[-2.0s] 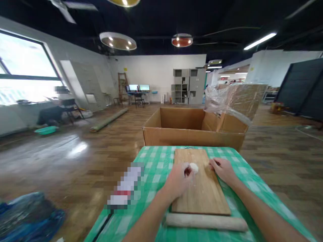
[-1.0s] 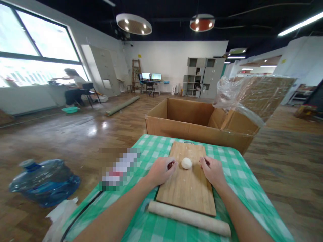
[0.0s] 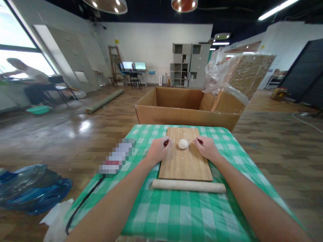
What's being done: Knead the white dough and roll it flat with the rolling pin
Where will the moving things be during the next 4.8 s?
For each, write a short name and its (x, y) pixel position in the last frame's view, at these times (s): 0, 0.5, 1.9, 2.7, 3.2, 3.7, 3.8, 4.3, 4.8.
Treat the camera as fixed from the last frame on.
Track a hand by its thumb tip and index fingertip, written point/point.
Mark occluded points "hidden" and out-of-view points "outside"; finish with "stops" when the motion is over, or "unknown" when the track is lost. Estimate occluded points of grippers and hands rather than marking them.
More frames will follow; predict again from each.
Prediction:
white dough: (183, 144) (183, 144) (175, 136) (180, 143) (184, 141) (184, 143) (184, 144) (185, 142) (184, 145)
left hand: (171, 143)/(170, 148) (173, 143)/(173, 146) (175, 131)/(178, 135) (177, 133)/(184, 144) (182, 137)/(185, 140) (188, 148)/(187, 139) (189, 150)/(188, 140) (186, 145)/(187, 142) (185, 146)/(187, 139)
right hand: (195, 141)/(196, 147) (194, 142)/(195, 146) (194, 138)/(195, 145) (176, 152)/(176, 139) (182, 148)/(181, 136) (187, 138)/(181, 142) (185, 140)/(181, 145) (186, 139)/(184, 141) (186, 139)/(183, 140)

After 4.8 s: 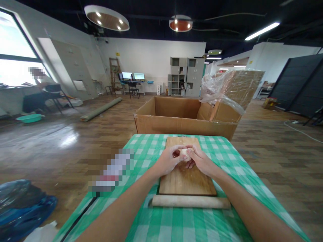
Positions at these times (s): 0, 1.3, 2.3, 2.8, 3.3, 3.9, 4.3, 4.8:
white dough: (186, 155) (184, 164) (185, 165) (185, 165) (185, 165) (186, 164) (185, 165) (185, 162)
wooden rolling pin: (191, 202) (183, 155) (185, 159) (185, 159) (185, 161) (185, 161) (185, 159) (185, 156)
left hand: (187, 156)/(188, 149) (172, 142)/(171, 147) (176, 156)/(173, 160) (175, 160)/(173, 161) (179, 162)/(175, 162) (180, 164)/(177, 153) (179, 155)/(178, 155) unknown
right hand: (188, 149)/(184, 149) (199, 160)/(202, 160) (194, 161)/(198, 163) (194, 161)/(198, 163) (195, 169)/(196, 166) (194, 169)/(188, 157) (193, 157)/(189, 155) (192, 154)/(188, 153)

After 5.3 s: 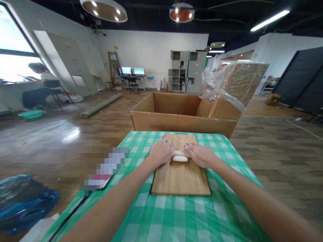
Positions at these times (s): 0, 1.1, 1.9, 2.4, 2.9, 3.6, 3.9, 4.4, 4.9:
wooden rolling pin: (180, 153) (180, 162) (180, 166) (180, 159) (179, 153) (179, 150) (179, 152) (179, 156) (179, 165)
left hand: (173, 148)/(171, 149) (174, 162)/(172, 152) (175, 170)/(172, 155) (175, 154)/(171, 153) (173, 148)/(172, 147) (173, 145)/(173, 145) (172, 147)/(171, 147) (175, 152)/(172, 153) (176, 168)/(172, 154)
right hand: (187, 151)/(185, 149) (186, 172)/(184, 156) (187, 185)/(187, 160) (185, 158)/(185, 153) (185, 149)/(182, 148) (185, 148)/(183, 146) (186, 149)/(184, 149) (185, 156)/(183, 148) (186, 181)/(186, 158)

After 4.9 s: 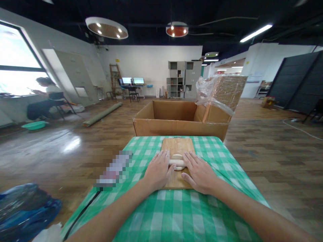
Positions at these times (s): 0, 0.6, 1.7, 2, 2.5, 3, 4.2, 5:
wooden rolling pin: (177, 163) (177, 168) (179, 158) (178, 156) (178, 153) (177, 154) (177, 163) (177, 170)
left hand: (174, 166)/(171, 154) (173, 177)/(170, 159) (174, 156)/(172, 153) (173, 151)/(173, 152) (173, 147)/(172, 147) (173, 148)/(172, 150) (177, 171)/(172, 155) (176, 190)/(172, 164)
right hand: (182, 176)/(182, 157) (184, 190)/(183, 163) (183, 161)/(182, 150) (183, 154)/(179, 151) (183, 150)/(180, 149) (181, 151)/(180, 149) (182, 178)/(183, 159) (186, 198)/(184, 167)

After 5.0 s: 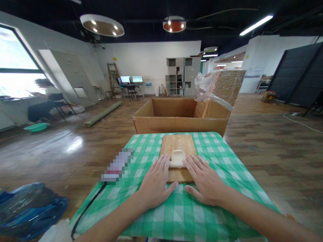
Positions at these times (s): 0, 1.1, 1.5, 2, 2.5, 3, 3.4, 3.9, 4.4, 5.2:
white dough: (178, 157) (178, 156) (178, 155) (177, 156) (177, 155) (178, 157) (179, 157) (179, 161) (180, 160) (180, 167)
wooden rolling pin: (177, 164) (177, 151) (177, 149) (177, 148) (177, 149) (177, 151) (178, 155) (179, 159) (179, 159) (180, 167)
left hand: (176, 184)/(172, 159) (172, 149)/(172, 147) (173, 144)/(172, 143) (172, 143)/(173, 141) (172, 144)/(172, 141) (173, 149)/(169, 144) (175, 161)/(171, 149) (177, 175)/(173, 156) (176, 166)/(173, 158) (175, 192)/(174, 165)
right hand: (186, 191)/(184, 162) (182, 148)/(180, 144) (181, 146)/(179, 144) (179, 143)/(179, 140) (180, 145)/(180, 142) (181, 149)/(182, 143) (183, 161)/(182, 148) (186, 175)/(184, 154) (187, 159)/(185, 154) (190, 182)/(187, 158)

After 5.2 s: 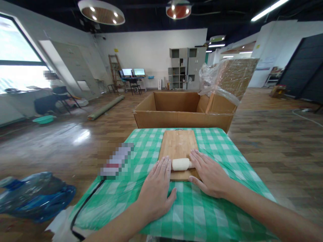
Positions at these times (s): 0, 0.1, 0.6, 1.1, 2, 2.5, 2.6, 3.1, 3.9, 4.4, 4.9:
white dough: (181, 164) (181, 165) (182, 163) (181, 169) (180, 151) (180, 146) (180, 145) (180, 149) (180, 159) (181, 162) (181, 151)
wooden rolling pin: (181, 164) (181, 165) (182, 163) (181, 169) (180, 151) (180, 146) (180, 145) (180, 148) (180, 159) (181, 162) (181, 150)
left hand: (175, 190)/(174, 162) (175, 191)/(174, 164) (172, 160)/(172, 156) (178, 176)/(172, 158) (173, 145)/(175, 140) (173, 136)/(174, 132) (172, 135)/(174, 131) (173, 143)/(175, 139) (176, 159)/(174, 151) (178, 166)/(175, 154) (177, 145)/(172, 138)
right hand: (190, 180)/(188, 156) (191, 183)/(189, 157) (192, 163)/(188, 158) (190, 177)/(189, 159) (187, 146)/(185, 144) (186, 133)/(188, 137) (186, 131)/(187, 135) (186, 143)/(184, 141) (187, 162)/(187, 151) (187, 166)/(187, 154) (186, 148)/(183, 145)

